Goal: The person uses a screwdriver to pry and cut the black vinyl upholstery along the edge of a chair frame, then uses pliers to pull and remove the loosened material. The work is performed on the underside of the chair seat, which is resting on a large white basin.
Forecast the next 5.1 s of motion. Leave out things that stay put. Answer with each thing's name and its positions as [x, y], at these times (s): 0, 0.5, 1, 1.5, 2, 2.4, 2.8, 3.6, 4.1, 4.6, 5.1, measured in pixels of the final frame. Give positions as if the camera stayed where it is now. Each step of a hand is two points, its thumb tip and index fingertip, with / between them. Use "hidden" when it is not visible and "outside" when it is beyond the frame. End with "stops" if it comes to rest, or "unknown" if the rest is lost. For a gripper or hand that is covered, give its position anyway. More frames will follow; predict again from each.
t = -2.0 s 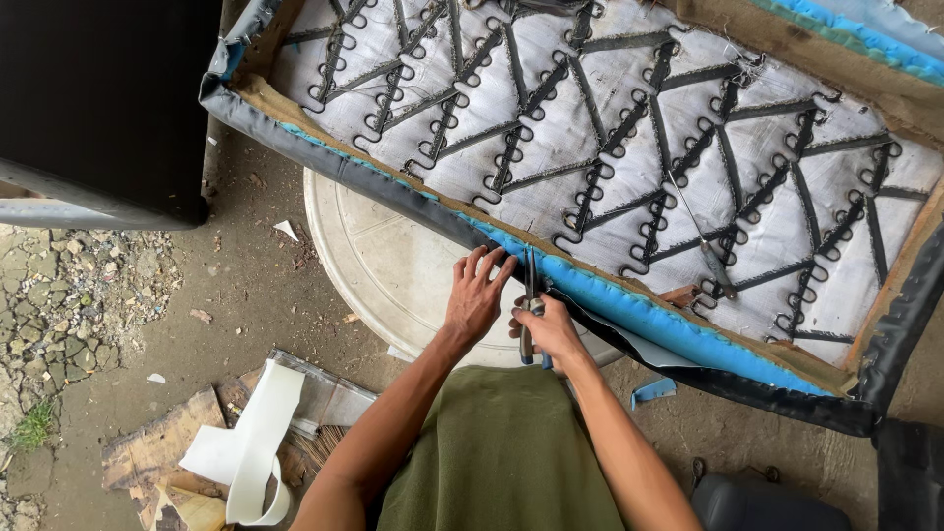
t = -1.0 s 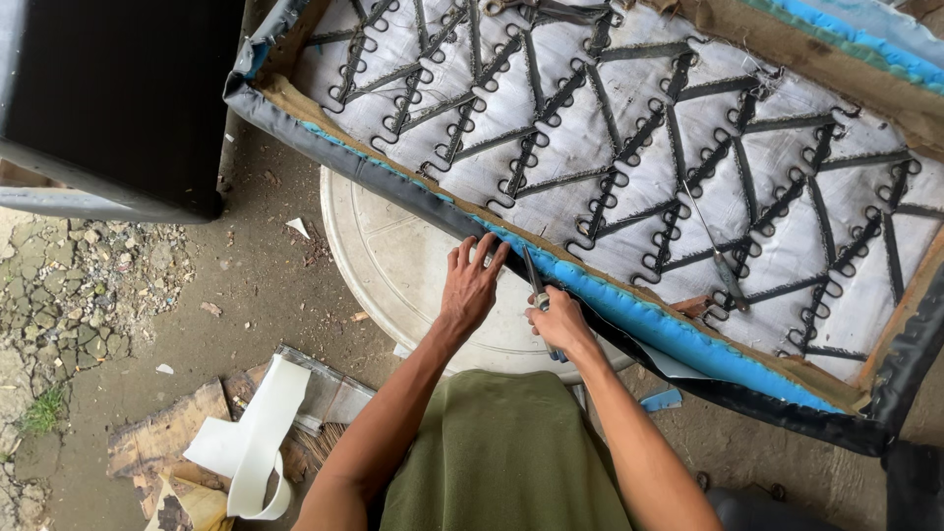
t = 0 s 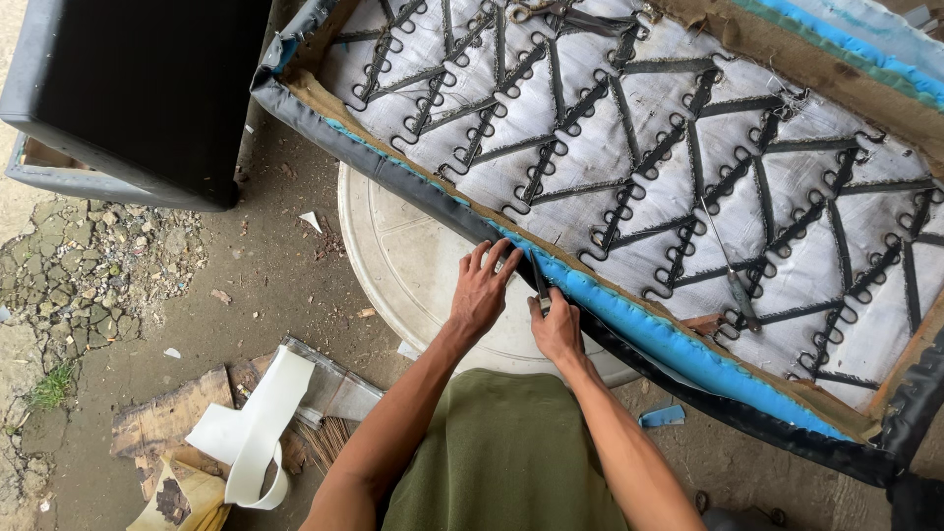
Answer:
blue-handled needle-nose pliers: [544, 299] [572, 338] [612, 405] [607, 403] [608, 398] [589, 351] [576, 352] [487, 267] [484, 274] [530, 325] [672, 477]
black vinyl seat cover: [516, 264] [511, 255] [493, 267] [490, 246] [477, 274] [443, 270] [443, 270] [443, 270] [443, 270] [443, 270] [577, 301]
left hand: [494, 278]/[519, 247] [505, 268]/[512, 253] [489, 276]/[496, 266] [484, 203]/[462, 218] [448, 249]/[446, 265] [452, 254]/[466, 209] [455, 248]/[459, 205] [452, 207]/[438, 206] [455, 211]/[441, 210] [458, 210]/[446, 209] [580, 362]/[584, 331]
right hand: [530, 299]/[540, 300] [555, 340]/[559, 328] [599, 408]/[604, 395] [595, 407]/[599, 389] [596, 402]/[599, 385] [572, 367]/[571, 348] [557, 367]/[557, 341] [473, 270]/[463, 267] [463, 276]/[470, 289] [514, 332]/[519, 323] [662, 462]/[665, 456]

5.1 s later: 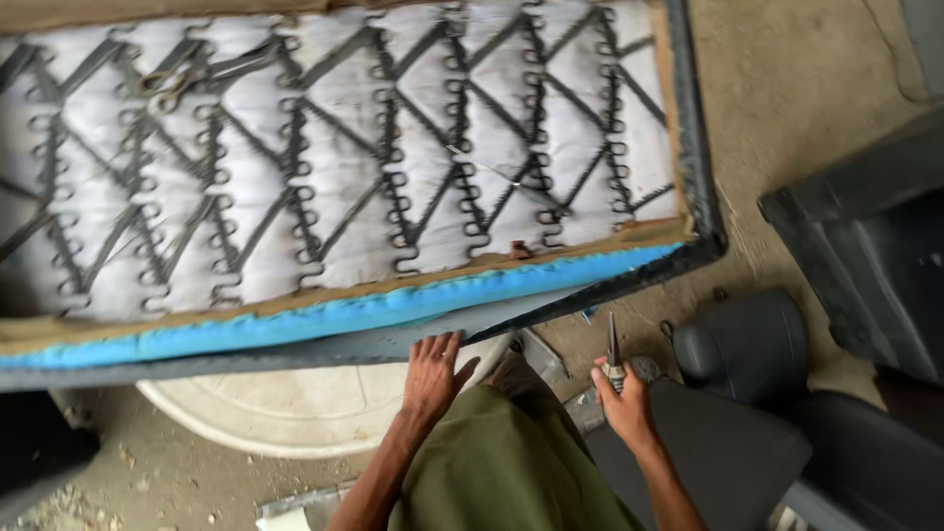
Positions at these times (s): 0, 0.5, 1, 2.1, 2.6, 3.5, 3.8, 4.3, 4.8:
blue-handled needle-nose pliers: [615, 372] [669, 404] [714, 343] [566, 177] stops
long screwdriver with dark handle: [519, 186] [519, 186] hidden [512, 213] [744, 164] [743, 161] [745, 178] [736, 185] [727, 205]
black vinyl seat cover: [398, 347] [498, 315] [515, 311] [403, 373] stops
left hand: [474, 360]/[458, 333] [539, 344]/[557, 318] [607, 297]/[598, 279] [535, 219]/[512, 222] [777, 187]/[759, 181] [659, 208]/[636, 203] [663, 206]/[640, 206] stops
right hand: [595, 373]/[595, 365] [661, 397]/[661, 390] [716, 347]/[726, 326] [654, 236]/[641, 210] [742, 201]/[723, 179] [760, 179]/[736, 162] [751, 192]/[730, 173] [752, 199]/[732, 183] [750, 213]/[727, 200]

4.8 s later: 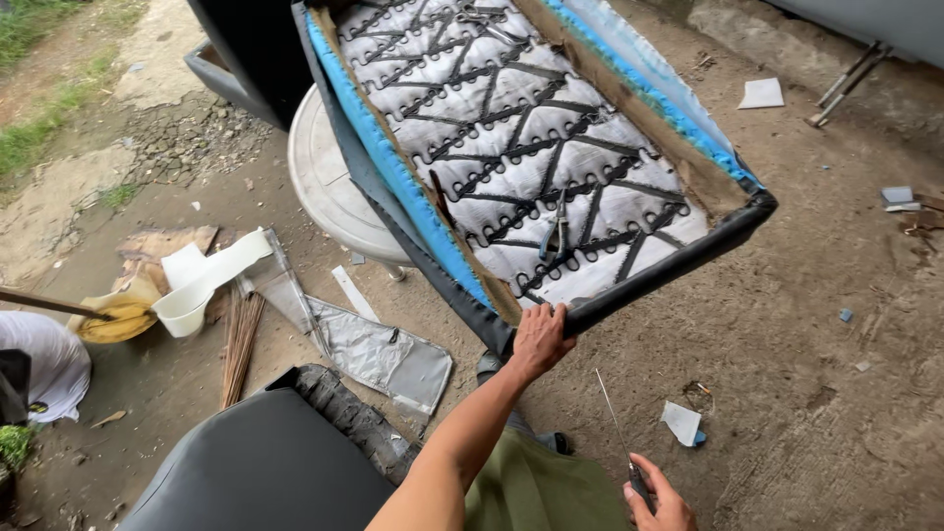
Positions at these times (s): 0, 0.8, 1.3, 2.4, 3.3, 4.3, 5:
long screwdriver with dark handle: [624, 450] [616, 463] [611, 465] [622, 415] [555, 369] [556, 359] [556, 359]
left hand: [574, 340]/[561, 310] [576, 333]/[560, 309] [577, 332]/[565, 305] [528, 358]/[527, 342] [515, 283]/[509, 281] stops
right hand: [626, 487]/[634, 456] [615, 492]/[624, 462] [615, 495]/[620, 462] [619, 445]/[635, 417] [549, 386]/[567, 377] [552, 376]/[567, 367] [547, 373]/[564, 364]

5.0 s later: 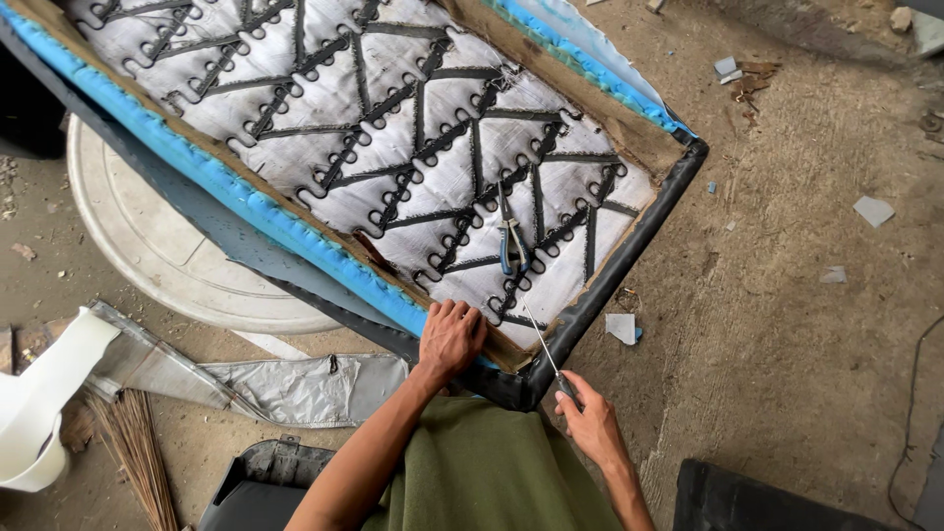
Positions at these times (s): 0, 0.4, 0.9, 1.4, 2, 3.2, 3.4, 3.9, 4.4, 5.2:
long screwdriver with dark handle: [556, 372] [559, 371] [557, 372] [552, 370] [592, 410] [589, 426] [598, 415] [602, 441] [594, 402] [554, 354]
left hand: [485, 320]/[475, 320] [484, 317]/[474, 317] [501, 319]/[491, 304] [517, 360]/[521, 352] [527, 392]/[520, 378] [520, 431]/[526, 385] [522, 431]/[528, 385] [522, 435]/[528, 391] [522, 417]/[538, 389] [519, 406]/[532, 382]
right hand: [558, 394]/[563, 372] [560, 393]/[563, 369] [559, 395]/[562, 373] [554, 393]/[560, 375] [598, 422]/[602, 400] [595, 442]/[596, 421] [606, 433]/[607, 411] [608, 457]/[609, 433] [604, 418]/[600, 394] [558, 348]/[570, 348]

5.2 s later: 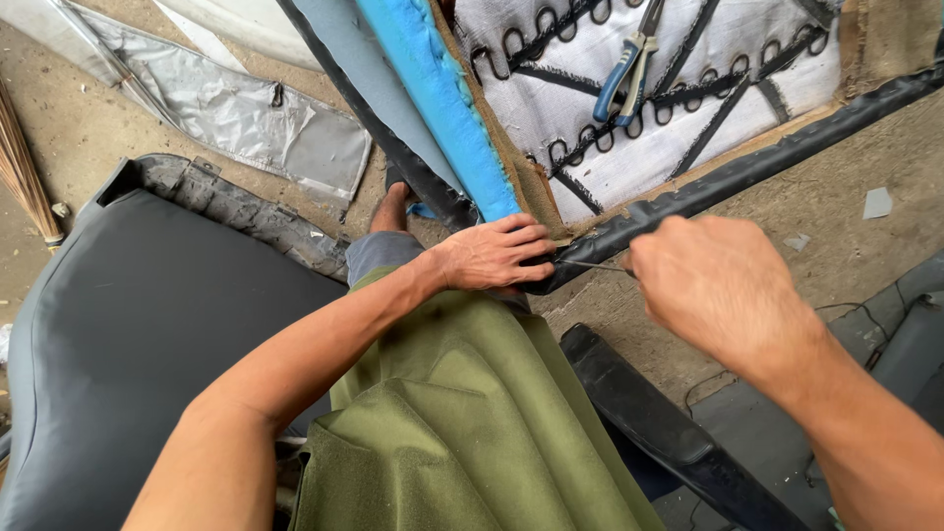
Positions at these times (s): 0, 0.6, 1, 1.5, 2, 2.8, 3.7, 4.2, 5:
long screwdriver with dark handle: [630, 270] [622, 259] [624, 320] [582, 333] [625, 327] [578, 343] [635, 339] [691, 249] [652, 200]
left hand: [522, 278]/[552, 262] [524, 257]/[550, 245] [527, 256]/[545, 243] [523, 262]/[548, 246] [523, 257]/[551, 247] [516, 261]/[552, 258] [548, 242]/[539, 226] [533, 222]/[531, 193] [530, 245]/[513, 234]
right hand: [642, 267]/[653, 272] [631, 253]/[638, 256] [633, 347]/[632, 322] [581, 364]/[594, 337] [636, 356]/[636, 326] [576, 369]/[586, 339] [628, 365]/[644, 337] [653, 284]/[690, 260] [623, 222]/[656, 204]

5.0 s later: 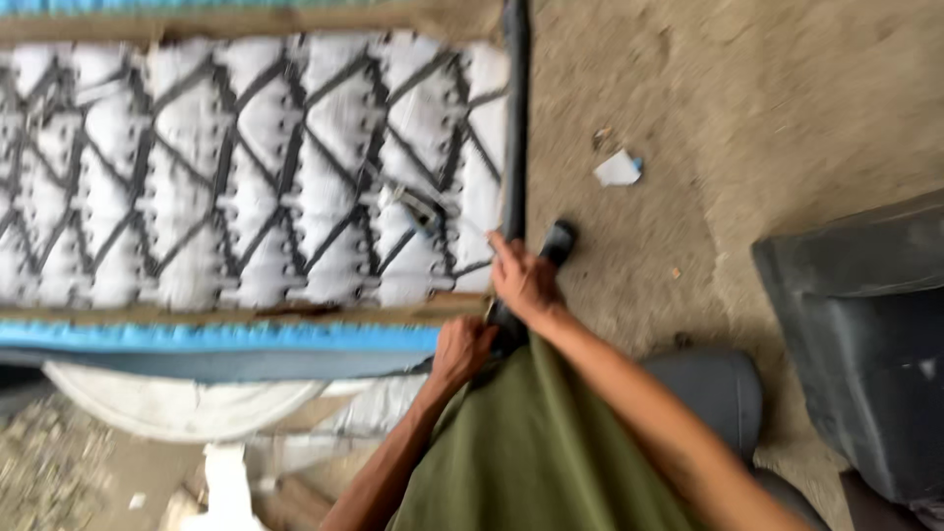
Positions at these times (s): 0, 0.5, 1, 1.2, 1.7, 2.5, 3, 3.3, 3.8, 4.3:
long screwdriver with dark handle: [488, 236] [484, 247] [531, 318] [536, 325] [496, 281] [483, 269] [543, 323] [539, 324] [554, 312] [541, 308]
left hand: [494, 330]/[481, 337] [483, 345]/[477, 343] [489, 339]/[483, 343] [489, 340]/[482, 347] [508, 332]/[485, 335] [487, 325]/[474, 323] [487, 325]/[485, 324] [493, 322]/[491, 319] [492, 318]/[489, 314] [499, 313]/[501, 308]
right hand: [497, 262]/[492, 235] [498, 262]/[494, 244] [545, 329]/[544, 314] [547, 335]/[546, 318] [505, 293]/[509, 281] [498, 284]/[493, 265] [565, 340]/[547, 314] [558, 339]/[542, 314] [573, 332]/[555, 299] [558, 320]/[545, 295]

